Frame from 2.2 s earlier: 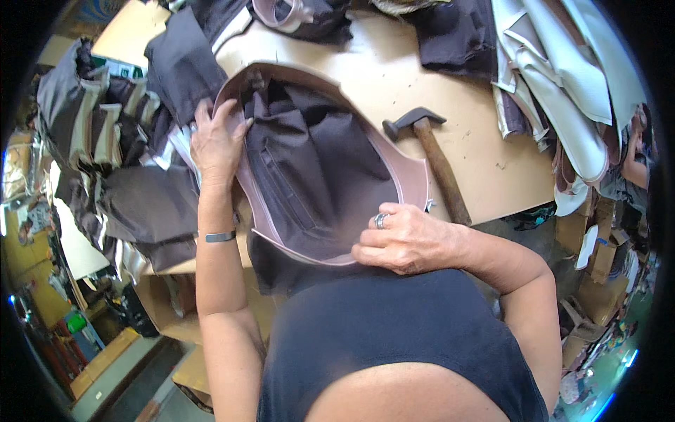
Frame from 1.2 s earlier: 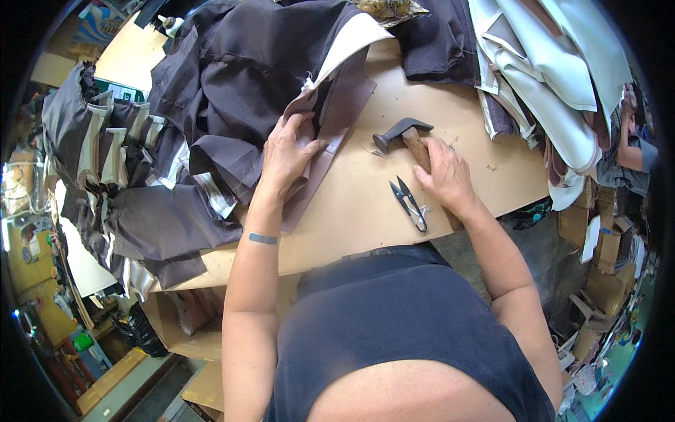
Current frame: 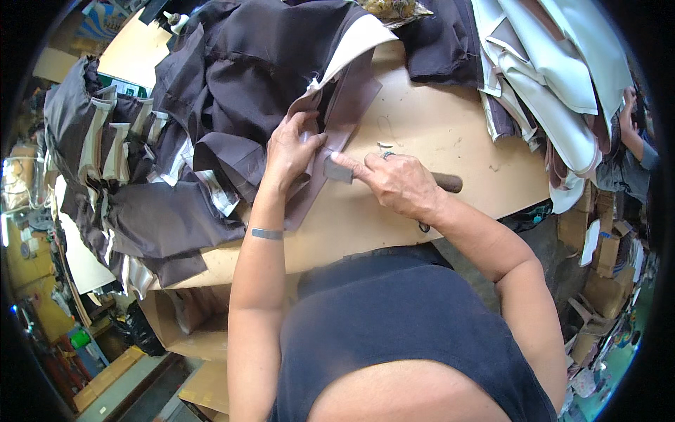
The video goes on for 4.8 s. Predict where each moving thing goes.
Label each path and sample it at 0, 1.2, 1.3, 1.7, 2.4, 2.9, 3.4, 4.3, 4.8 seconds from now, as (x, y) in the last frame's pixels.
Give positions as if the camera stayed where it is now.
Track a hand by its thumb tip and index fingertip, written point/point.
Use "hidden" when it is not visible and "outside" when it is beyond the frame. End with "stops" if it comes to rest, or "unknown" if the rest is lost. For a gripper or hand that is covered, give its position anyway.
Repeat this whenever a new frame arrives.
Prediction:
dark bag lining with pink leather trim: (274, 95) (238, 104) (230, 104) (240, 239) (282, 172) (297, 166) (279, 163) (234, 26) (194, 68)
wooden-handled hammer: (395, 177) (409, 120) stops
left hand: (322, 135)/(314, 114) (316, 168)/(315, 136) (255, 178)/(213, 150) (256, 327)/(210, 303) (290, 207)/(292, 189) (285, 176)/(283, 171) (180, 122)/(192, 102) (296, 41)/(262, 13) (166, 78)/(152, 55)
right hand: (374, 177)/(336, 155) (231, 67)/(206, 24) (175, 56)/(116, 12) (259, 188)/(166, 169) (348, 197)/(331, 177) (343, 240)/(337, 222) (422, 245)/(417, 236) (294, 107)/(285, 94) (282, 59)/(272, 36)

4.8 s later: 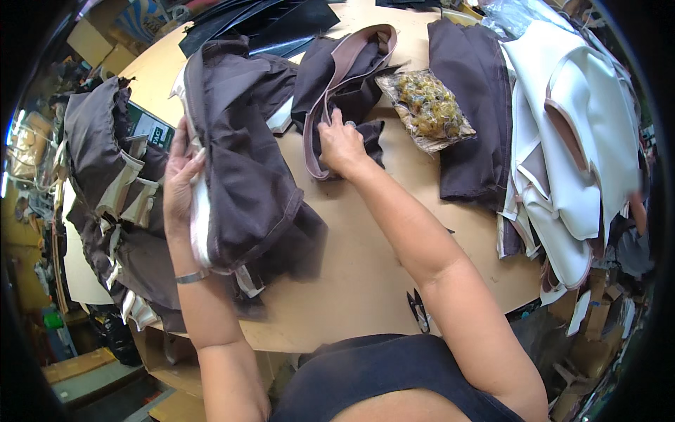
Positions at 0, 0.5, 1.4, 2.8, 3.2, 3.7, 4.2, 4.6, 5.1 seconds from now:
dark bag lining with pink leather trim: (237, 158) (238, 118) (319, 106) (322, 150) (322, 150) (322, 150) (322, 150) (322, 150) hidden
dark bag lining with pink leather trim: (337, 93) (323, 111) (395, 185) (395, 185) (395, 185) (395, 185) (395, 185) (395, 185) hidden
dark bag lining with pink leather trim: (287, 245) (287, 245) (258, 202) (324, 322) (298, 318) (326, 304) (337, 314) (315, 281) (340, 267)
left hand: (204, 154)/(190, 116) (244, 68)/(235, 37) (200, 179)/(192, 172) (200, 234)/(200, 217) (247, 287)/(243, 268) (276, 234)/(275, 222) (290, 235)/(286, 222) (230, 253)/(221, 240) (360, 372)/(389, 361)
right hand: (318, 148)/(313, 120) (377, 125)/(374, 99) (369, 146)/(365, 124) (373, 327)/(360, 323) (313, 322)/(297, 315) (324, 265)/(331, 266) (321, 287)/(318, 277) (369, 255)/(364, 251) (363, 272)/(359, 261)

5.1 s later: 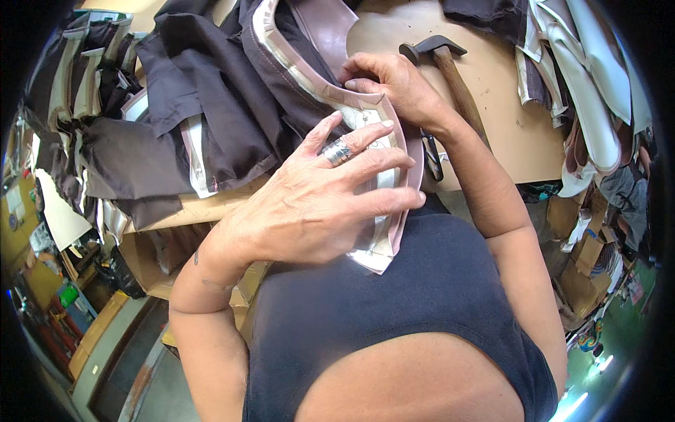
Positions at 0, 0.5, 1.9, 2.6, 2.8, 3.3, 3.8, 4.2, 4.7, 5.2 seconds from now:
dark bag lining with pink leather trim: (322, 90) (317, 96) (314, 94) (337, 94) (334, 95) (334, 85) (344, 79) (339, 83) stops
black thread snips: (431, 156) (431, 156) (431, 156) (431, 156) (431, 156) (431, 156) (441, 139) (457, 152) (452, 171) (449, 166)
left hand: (355, 224)/(397, 204) (318, 184)/(337, 156) (357, 180)/(348, 154) (377, 179)/(373, 153) (375, 179)/(371, 152) (383, 164)/(360, 153) (409, 145)/(405, 122) (427, 141)/(425, 123) stops
right hand: (352, 84)/(345, 74) (387, 196)/(367, 148) (382, 142)/(371, 134) (412, 177)/(400, 155) (410, 169)/(397, 149) (432, 135)/(425, 130) (437, 147)/(443, 137) (470, 142)/(436, 137) (461, 142)/(426, 144) (460, 141)/(432, 160)

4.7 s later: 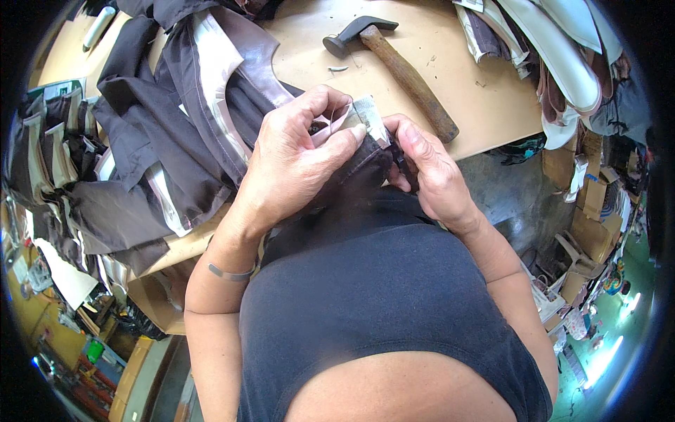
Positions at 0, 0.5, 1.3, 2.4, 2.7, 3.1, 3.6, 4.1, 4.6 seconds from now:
dark bag lining with pink leather trim: (251, 100) (250, 101) (253, 104) (258, 110) (260, 108) (259, 107) (258, 110) (245, 120) (251, 129)
black thread snips: (401, 156) (395, 151) (400, 157) (394, 141) (402, 139) (397, 111) (387, 113) stops
left hand: (358, 131)/(352, 115) (363, 134)/(355, 119) (363, 137)/(358, 122) (373, 151)/(364, 140) (378, 151)/(370, 141) (373, 139)/(356, 115) (372, 156)/(363, 138) (323, 198)/(318, 188) (311, 199)/(310, 188)
right hand: (400, 123)/(366, 135) (397, 123)/(376, 151) (398, 123)/(381, 153) (396, 116)/(371, 143) (407, 111)/(380, 140) (387, 120)/(396, 95) (396, 142)/(402, 118) (346, 187)/(342, 141) (332, 197)/(329, 147)

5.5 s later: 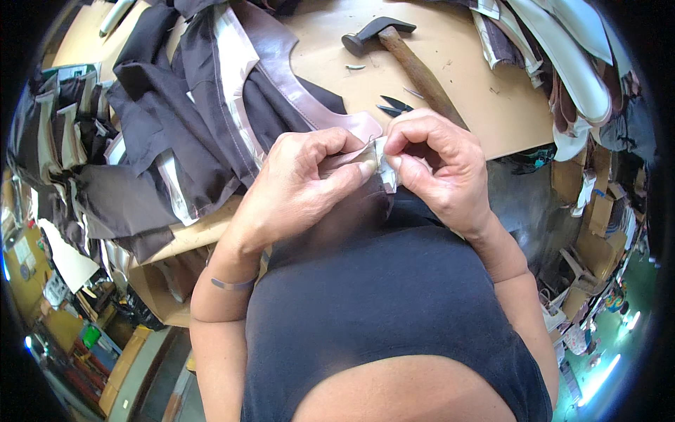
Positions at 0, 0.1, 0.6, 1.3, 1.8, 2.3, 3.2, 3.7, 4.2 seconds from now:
dark bag lining with pink leather trim: (272, 111) (269, 111) (275, 111) (261, 102) (269, 111) (277, 108) (286, 106) (288, 104) (288, 97)
left hand: (363, 169)/(354, 165) (372, 161)/(362, 158) (388, 156)/(381, 153) (349, 133)/(355, 137) (322, 192)/(320, 166) (292, 198)/(311, 164) (345, 187)/(344, 172) (345, 168)/(349, 167) (307, 156)/(321, 139)
right hand: (394, 159)/(391, 143) (402, 154)/(401, 141) (411, 160)/(419, 155) (429, 166)/(432, 153) (393, 159)/(392, 145) (362, 190)/(371, 180) (371, 180)/(379, 182) (367, 195)/(372, 182) (440, 148)/(437, 145)

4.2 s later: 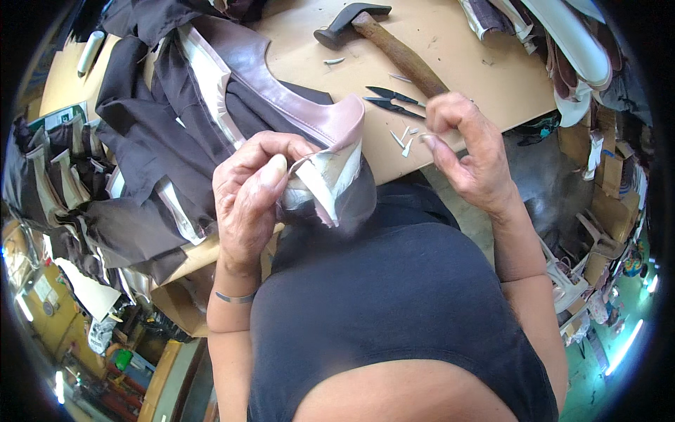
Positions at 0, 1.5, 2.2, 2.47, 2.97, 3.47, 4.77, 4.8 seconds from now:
dark bag lining with pink leather trim: (258, 114) (261, 115) (256, 120) (256, 120) (255, 123) (255, 121) (257, 130) (257, 130)
left hand: (287, 172)/(303, 149) (338, 179)/(339, 158) (327, 166)/(341, 159) (339, 195)/(336, 175) (341, 202)/(336, 184) (339, 187)/(334, 190) (340, 240)/(317, 229) (340, 239)/(316, 228)
right hand: (434, 135)/(430, 133) (373, 155)/(361, 139) (378, 175)/(375, 158) (365, 180)/(355, 153) (370, 164)/(343, 141) (368, 157)/(346, 137) (365, 175)/(339, 161) (366, 175)/(340, 161)

